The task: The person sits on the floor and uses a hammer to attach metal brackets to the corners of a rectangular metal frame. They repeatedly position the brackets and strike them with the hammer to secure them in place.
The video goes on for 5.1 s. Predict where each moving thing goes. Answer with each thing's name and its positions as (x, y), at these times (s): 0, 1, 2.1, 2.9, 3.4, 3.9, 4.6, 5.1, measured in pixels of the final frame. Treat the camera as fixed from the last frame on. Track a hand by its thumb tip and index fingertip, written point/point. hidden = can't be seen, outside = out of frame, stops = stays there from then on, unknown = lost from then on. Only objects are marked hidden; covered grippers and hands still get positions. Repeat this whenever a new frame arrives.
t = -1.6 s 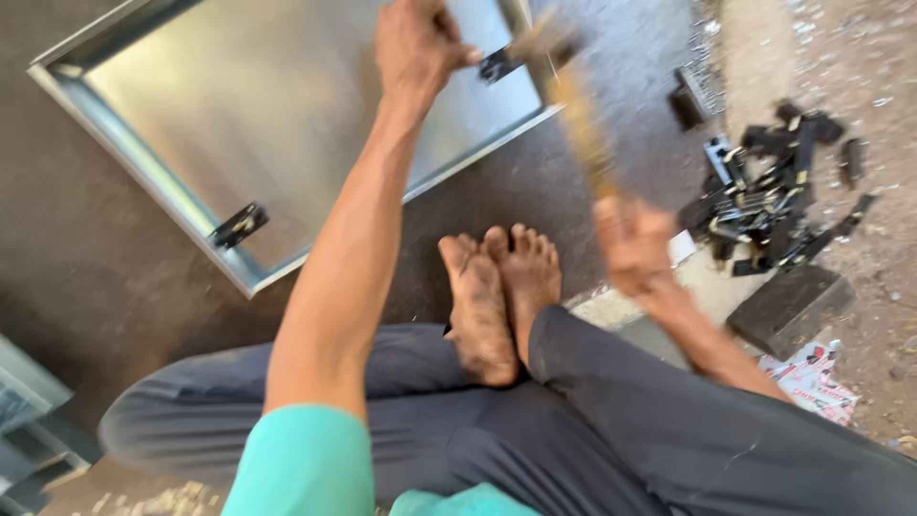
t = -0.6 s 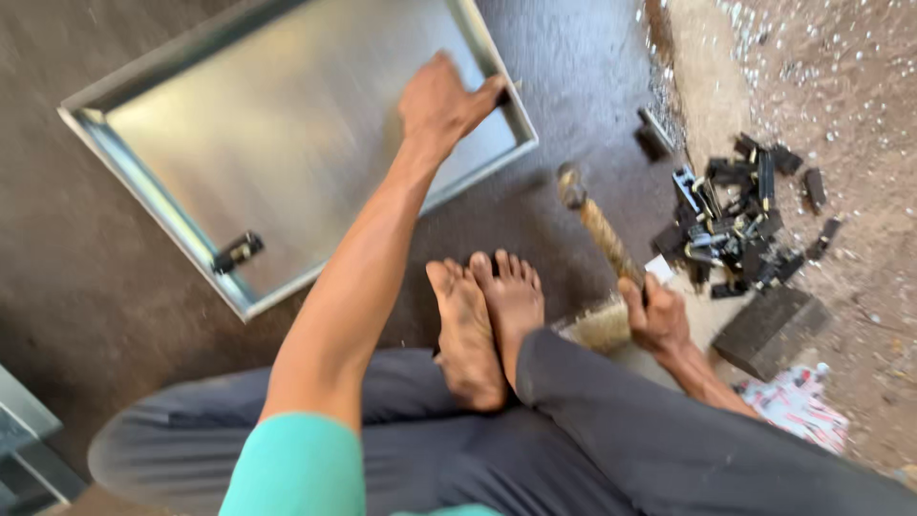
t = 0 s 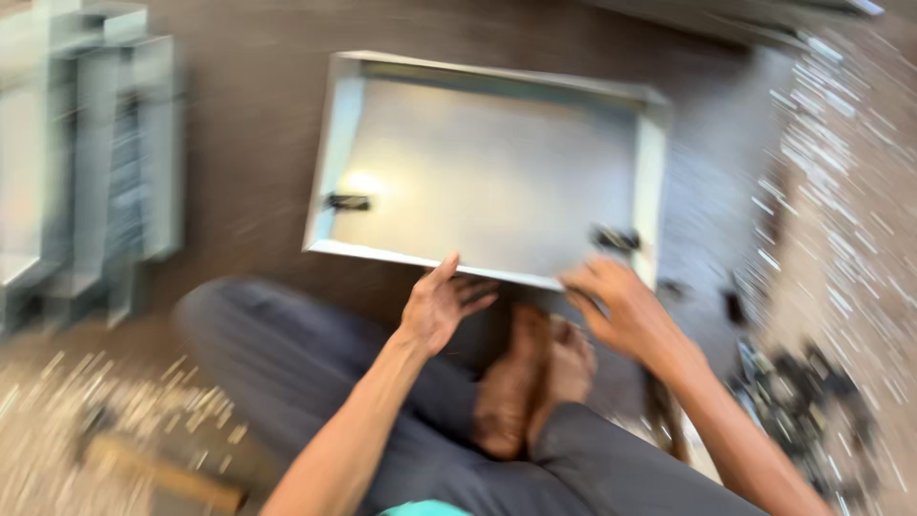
rectangular metal tray with two latches: (487, 169) outside outside outside hidden hidden hidden hidden
rectangular metal tray with a stain: hidden outside outside (472, 165) (503, 163) (528, 156) (566, 147) (569, 104)
left hand: (473, 256)/(482, 264) outside outside (153, 183)/(145, 169) (414, 363)/(407, 371) (541, 308)/(514, 303) (525, 251)/(506, 239) outside
right hand: (571, 296)/(564, 277) (386, 94)/(385, 82) outside (477, 265)/(477, 238) (581, 185)/(583, 175) unknown

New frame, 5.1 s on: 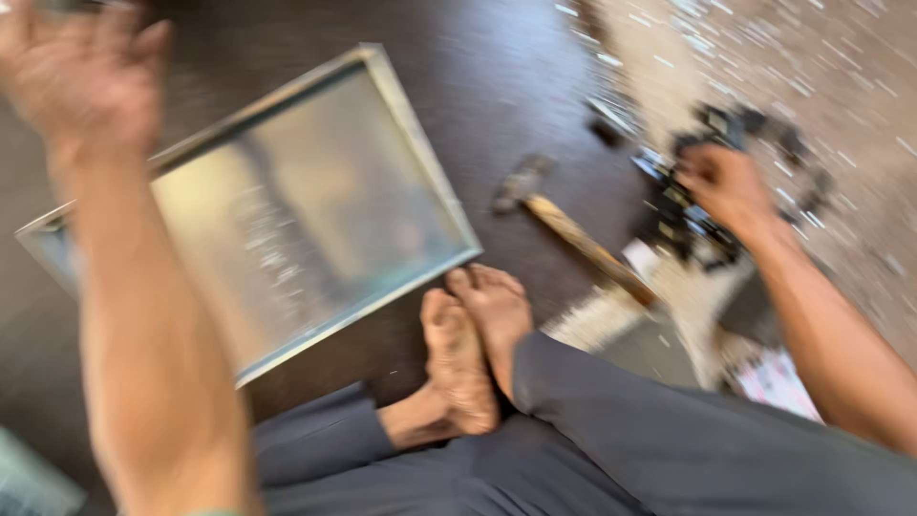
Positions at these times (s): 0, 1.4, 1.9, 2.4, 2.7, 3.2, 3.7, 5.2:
black metal latch bracket: hidden (416, 234) (379, 177) (388, 198) (397, 206) (399, 199) (402, 196) (418, 188)
left hand: (39, 13)/(63, 3) (421, 231)/(418, 207) (390, 195)/(358, 160) (378, 219)/(370, 184) (377, 217)/(383, 201) (376, 213)/(384, 199) (391, 207)/(388, 189) (420, 194)/(402, 189)
right hand: (689, 178)/(692, 160) (573, 173)/(576, 169) (644, 109)/(638, 105) (496, 184)/(492, 182) (448, 224)/(441, 211) (451, 230)/(444, 217) (452, 209)/(438, 203) (611, 285)/(618, 279)

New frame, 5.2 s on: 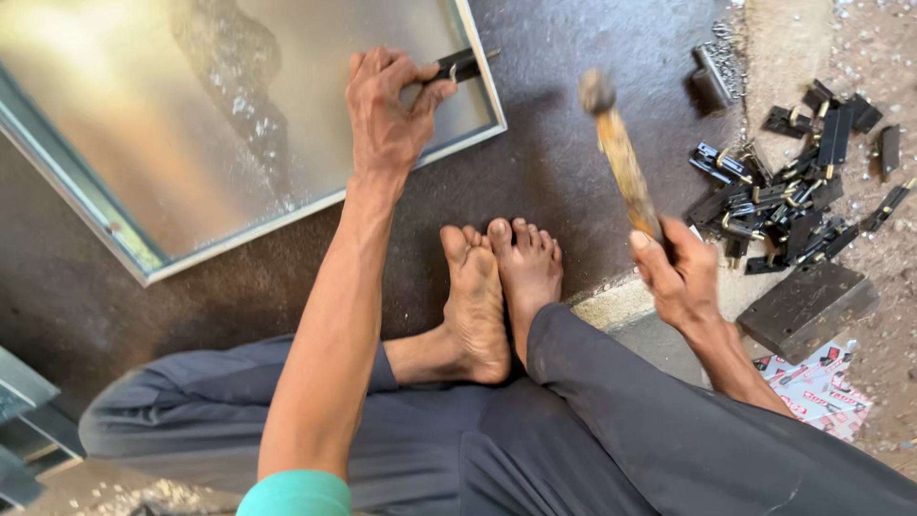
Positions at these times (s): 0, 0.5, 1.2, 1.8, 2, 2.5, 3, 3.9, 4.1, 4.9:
wooden-handled ball-peen hammer: (625, 169) (525, 99) (771, 196) (742, 187) (677, 179) (580, 173) (557, 78) (683, 269) (663, 245) (789, 143)
slim steel punch: (712, 75) (712, 75) (688, 58) (668, 45) outside (433, 17) (450, 19) (647, 255) stops
short dark metal cylinder: (705, 90) (705, 90) (705, 90) (705, 90) (705, 90) (705, 90) (705, 90) (777, 105) outside (468, 31)
left hand: (451, 79)/(430, 66) (447, 68)/(431, 76) (661, 92)/(710, 72) (631, 53)/(635, 27) (509, 38)/outside (439, 29)/(444, 12) (433, 43)/(445, 25) (754, 94)/(767, 84) (603, 55)/(607, 15) (443, 39)/(459, 17)
right hand: (634, 234)/(640, 229) (554, 168)/(563, 186) (717, 263)/(683, 275) (707, 259)/(673, 272) (664, 250)/(642, 270) (601, 230)/(599, 258) (616, 160)/(620, 189) (678, 334)/(673, 324) (672, 296)/(664, 321) (634, 188)/(627, 207)

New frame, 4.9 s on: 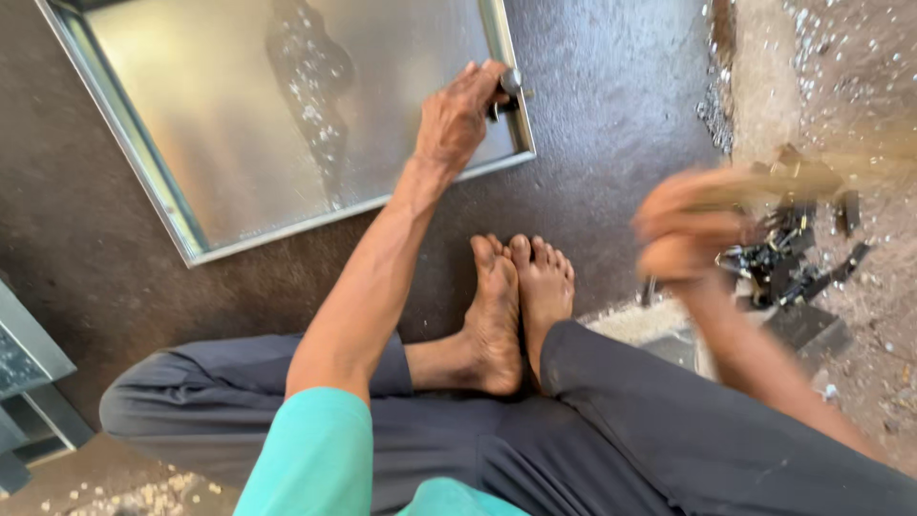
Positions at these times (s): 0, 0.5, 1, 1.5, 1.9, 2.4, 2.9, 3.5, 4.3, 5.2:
rectangular metal tray with a stain: (294, 93) (294, 93) (294, 93) (296, 76) (314, 94) (319, 154) (324, 164) (322, 154) (317, 139) (323, 122)
wooden-handled ball-peen hammer: (781, 179) (626, 129) (642, 239) (642, 239) (642, 239) (642, 239) (625, 208) (580, 187) (588, 171) (632, 138)
short dark metal cylinder: (507, 83) (499, 86) (575, 193) (642, 288) stops
left hand: (487, 88)/(503, 71) (480, 93)/(495, 70) (498, 109)/(493, 101) (504, 168)/(475, 87) (473, 180)/(448, 172) (484, 194)/(466, 186) (483, 199)/(467, 191) (485, 194)/(470, 184) (488, 188)/(470, 185) (487, 79)/(461, 71)
right hand: (651, 213)/(643, 233) (640, 205)/(630, 226) (688, 211)/(696, 213) (684, 96)/(688, 97) (555, 179)/(559, 171) (619, 253)/(645, 230) (631, 279)/(632, 268) (595, 248)/(598, 274) (607, 242)/(609, 265) (641, 227)/(626, 241)

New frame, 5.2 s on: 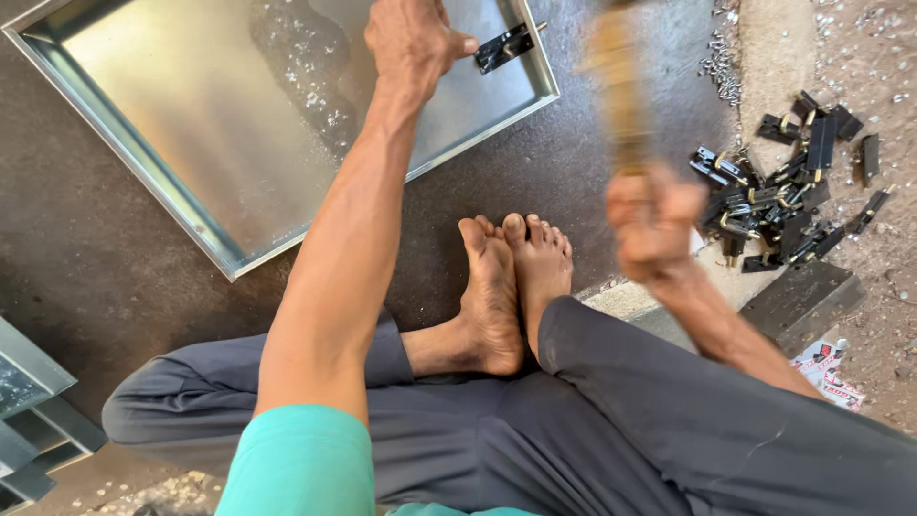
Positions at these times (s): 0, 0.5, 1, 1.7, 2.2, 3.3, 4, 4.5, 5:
rectangular metal tray with a stain: (287, 93) (287, 93) (287, 93) (287, 93) (287, 93) (287, 93) (326, 99) (176, 14) (262, 115)
wooden-handled ball-peen hammer: (623, 100) (809, 114) (688, 130) (578, 142) (545, 161) (557, 113) (621, 193) stops
left hand: (470, 40)/(443, 30) (472, 46)/(444, 13) (469, 43)/(442, 9) (468, 63)/(436, 40) (461, 55)/(430, 47) (464, 113)/(437, 107) (446, 188)/(374, 177) (443, 268)/(434, 254) (413, 238)/(392, 231)
right hand: (633, 194)/(617, 210) (657, 188)/(630, 190) (627, 208)/(618, 221) (588, 204)/(591, 219) (585, 216)/(580, 221) (619, 153)/(617, 195) (507, 245)/(521, 191) (505, 180)/(509, 156) (718, 174)/(732, 162)

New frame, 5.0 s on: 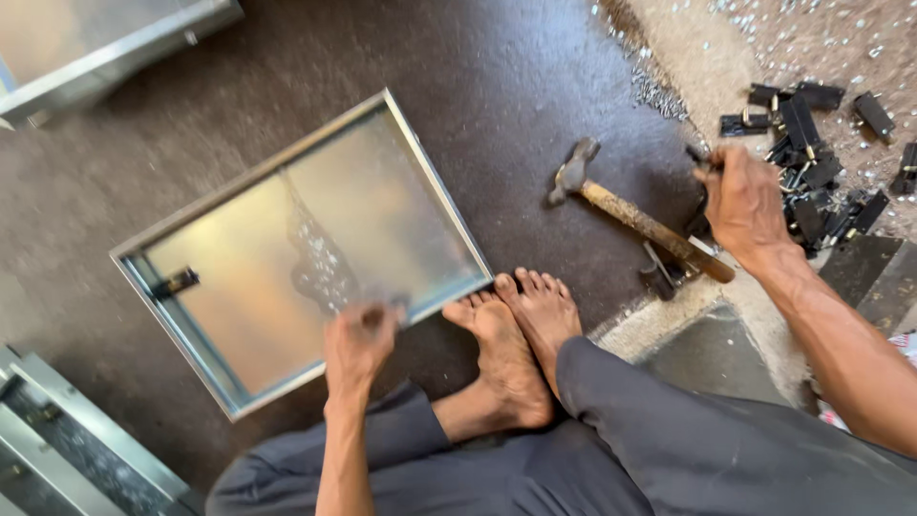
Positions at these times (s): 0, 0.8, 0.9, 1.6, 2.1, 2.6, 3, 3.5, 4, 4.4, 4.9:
rectangular metal tray with a stain: (304, 255) (304, 255) (304, 255) (281, 233) (286, 236) (290, 229) stops
wooden-handled ball-peen hammer: (639, 222) (639, 222) (639, 222) (639, 222) (639, 222) (619, 224) (514, 152) (486, 134) (695, 124) (696, 138) (563, 169)
black metal latch bracket: (704, 159) (358, 180) (361, 155) (381, 116) (389, 112) (396, 111) (399, 117) (398, 118) (383, 114) stops
left hand: (413, 313)/(396, 310) (350, 202)/(335, 175) (350, 177)/(340, 150) (378, 137)/(364, 113) (383, 130)/(368, 111) (392, 126)/(374, 111) (386, 129)/(376, 119) (381, 134)/(374, 134) (527, 202)/(544, 193) (593, 255)/(607, 250) (368, 93)/(365, 81)
right hand: (695, 179)/(708, 163) (636, 82)/(640, 79) (646, 79)/(648, 76) (409, 104)/(413, 89) (413, 129)/(427, 107) (620, 246)/(640, 229) (522, 195)/(536, 208) (500, 176)/(524, 192) (675, 153)/(675, 187) (687, 197)/(681, 228) (580, 220)/(587, 245)

